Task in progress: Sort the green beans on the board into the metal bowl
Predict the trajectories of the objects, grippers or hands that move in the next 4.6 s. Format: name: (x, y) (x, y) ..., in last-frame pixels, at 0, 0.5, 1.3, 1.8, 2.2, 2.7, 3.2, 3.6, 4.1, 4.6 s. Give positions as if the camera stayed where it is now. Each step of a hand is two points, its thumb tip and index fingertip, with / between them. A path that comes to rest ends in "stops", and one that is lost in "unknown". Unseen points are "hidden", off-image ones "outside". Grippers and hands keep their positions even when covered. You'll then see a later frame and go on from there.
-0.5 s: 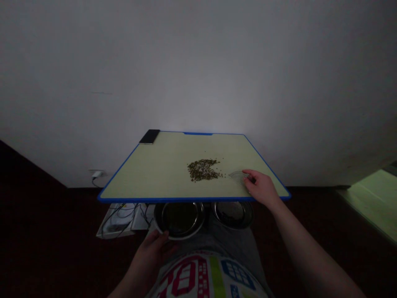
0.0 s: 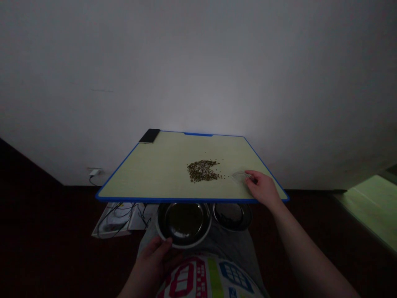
clear plastic scraper: (241, 176) (237, 176) (234, 174) (234, 174) (231, 176) (244, 172) (229, 172) (239, 178) (231, 179) (231, 178)
right hand: (246, 178)/(244, 173) (244, 179)/(242, 174) (241, 175)/(238, 170) (239, 172)/(233, 167) (236, 175)/(230, 170) (250, 175)/(248, 169) (235, 174)/(235, 169) (244, 180)/(243, 175) (238, 182)/(237, 177) (237, 180)/(236, 175)

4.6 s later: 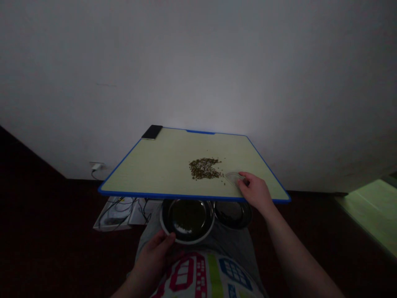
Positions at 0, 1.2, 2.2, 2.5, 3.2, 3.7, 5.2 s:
right hand: (239, 179)/(238, 174) (238, 173)/(233, 167) (238, 176)/(234, 169) (238, 175)/(234, 169) (235, 175)/(231, 169) (235, 177)/(231, 170) (233, 175)/(228, 169)

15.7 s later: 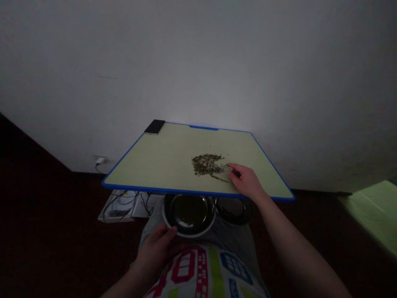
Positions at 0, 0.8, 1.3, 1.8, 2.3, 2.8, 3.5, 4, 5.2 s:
metal bowl with white rim: (189, 213) (189, 213) (189, 213) (189, 213) (189, 212) (189, 212) (189, 213) (188, 214) (198, 217)
left hand: (181, 228)/(179, 225) (181, 228)/(179, 226) (181, 228)/(178, 226) (180, 227)/(178, 227) (182, 227)/(178, 226) (181, 228)/(179, 224) (180, 227)/(177, 226) (180, 230)/(177, 227) (188, 229)/(187, 227)

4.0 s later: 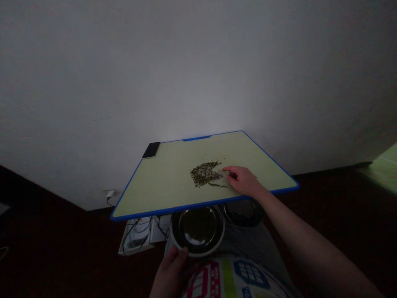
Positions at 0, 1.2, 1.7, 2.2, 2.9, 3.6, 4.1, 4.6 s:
metal bowl with white rim: (197, 228) (207, 229) (209, 228) (208, 227) (208, 228) (208, 227) (205, 226) (203, 226)
clear plastic scraper: (220, 176) (215, 176) (215, 179) (224, 178) (223, 185) (208, 197) (207, 189) (198, 199)
left hand: (191, 247)/(189, 245) (198, 244)/(198, 242) (198, 244)/(198, 240) (199, 244)/(198, 241) (199, 245)/(200, 242) (197, 245)/(198, 244) (194, 244)/(196, 243) (194, 243)/(196, 242)
right hand: (228, 176)/(221, 171) (223, 177)/(215, 172) (222, 179)/(214, 173) (230, 179)/(223, 173) (230, 185)/(229, 179) (214, 197)/(210, 191) (212, 189)/(208, 181) (205, 200)/(197, 194)

